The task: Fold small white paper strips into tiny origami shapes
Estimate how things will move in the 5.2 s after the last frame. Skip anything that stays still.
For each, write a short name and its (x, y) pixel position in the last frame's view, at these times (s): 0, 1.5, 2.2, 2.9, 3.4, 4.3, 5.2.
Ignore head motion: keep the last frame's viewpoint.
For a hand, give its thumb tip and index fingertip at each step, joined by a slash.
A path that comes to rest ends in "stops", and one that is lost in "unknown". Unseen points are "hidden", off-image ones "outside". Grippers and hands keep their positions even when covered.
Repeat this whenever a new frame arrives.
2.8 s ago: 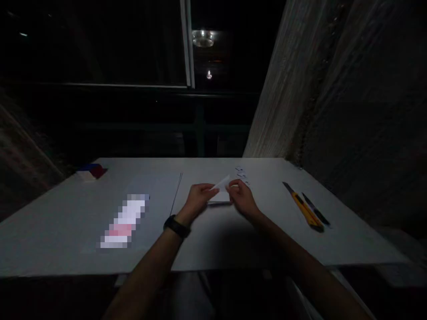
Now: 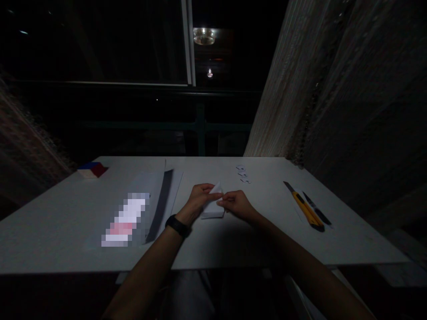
left hand: (223, 196)/(219, 190) (227, 204)/(223, 198) (227, 204)/(224, 198) (227, 205)/(222, 200) (227, 205)/(222, 200) (228, 205)/(223, 202) (228, 206)/(220, 204)
right hand: (217, 203)/(222, 206) (221, 192)/(223, 195) stops

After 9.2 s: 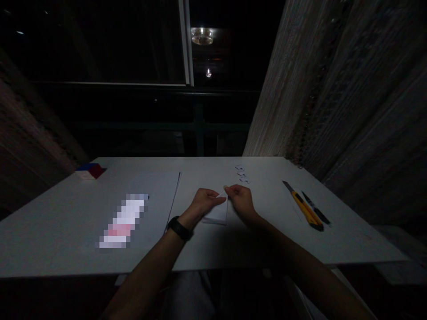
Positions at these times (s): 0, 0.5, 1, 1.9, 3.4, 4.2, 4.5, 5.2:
folded white paper: (217, 210) (218, 209) (217, 207) (221, 207) (224, 206) (221, 206) (219, 205) (221, 197)
left hand: (229, 199)/(219, 203) (227, 196)/(219, 201) (224, 194)/(218, 200) (228, 194)/(222, 198) (226, 193)/(214, 204) (220, 190)/(218, 194) (219, 188)/(216, 193) unknown
right hand: (225, 187)/(226, 194) (223, 188)/(224, 193) (220, 187)/(222, 193) (222, 183)/(223, 187) (222, 182)/(225, 190) (219, 189)/(221, 192) (219, 193)/(222, 198) (222, 188)/(225, 192)

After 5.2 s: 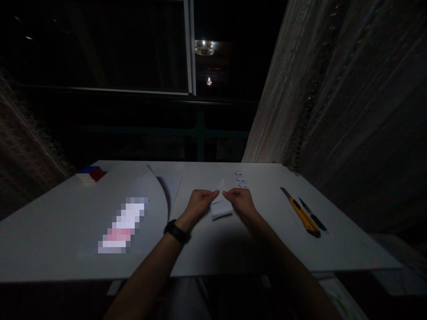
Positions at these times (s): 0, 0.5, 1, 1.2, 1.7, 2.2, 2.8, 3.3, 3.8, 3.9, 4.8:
folded white paper: (221, 203) (221, 201) (224, 198) (225, 195) (220, 200) (224, 199) (230, 203) (222, 220) (222, 221) (221, 208) (230, 199)
right hand: (222, 194)/(225, 198) (224, 192)/(226, 196) (226, 189)/(228, 193) (228, 188)/(229, 192) (222, 192)/(224, 197) (225, 190)/(227, 193) (230, 186)/(232, 190) (232, 207)/(229, 203) (250, 204)/(249, 199) (250, 194)/(251, 188) (235, 182)/(239, 188)

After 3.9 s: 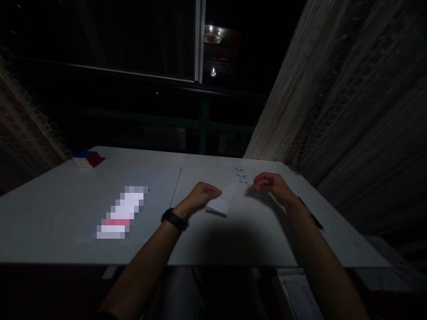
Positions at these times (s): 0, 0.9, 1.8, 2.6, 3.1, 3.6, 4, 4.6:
folded white paper: (222, 201) (231, 193) (223, 187) (225, 189) (224, 191) (224, 198) (224, 196) (220, 196)
left hand: (222, 195)/(222, 198) (222, 191)/(223, 195) (217, 185)/(217, 180) (222, 189)/(223, 185) (220, 188)/(218, 182) (221, 190)/(220, 187) (213, 185)/(216, 184) (214, 180)/(214, 176)
right hand: (252, 189)/(253, 184) (238, 176)/(240, 183) (231, 189)/(235, 170) (227, 187)/(234, 171) (226, 188)/(228, 182) (226, 196)/(222, 187) (230, 193)/(226, 188) (228, 199)/(223, 191)

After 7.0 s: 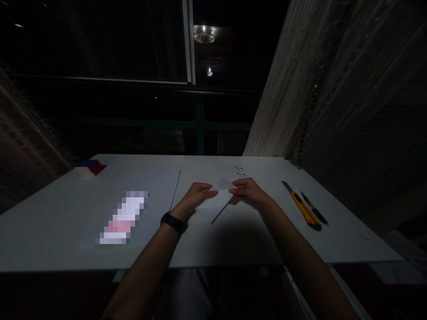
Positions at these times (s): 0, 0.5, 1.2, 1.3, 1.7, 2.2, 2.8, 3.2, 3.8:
right hand: (230, 192)/(227, 189) (235, 189)/(230, 185) (225, 189)/(228, 191) (225, 190)/(229, 192) (226, 190)/(226, 186) (225, 189)/(229, 192) (235, 178)/(235, 178) (224, 189)/(223, 185) (226, 192)/(228, 193)

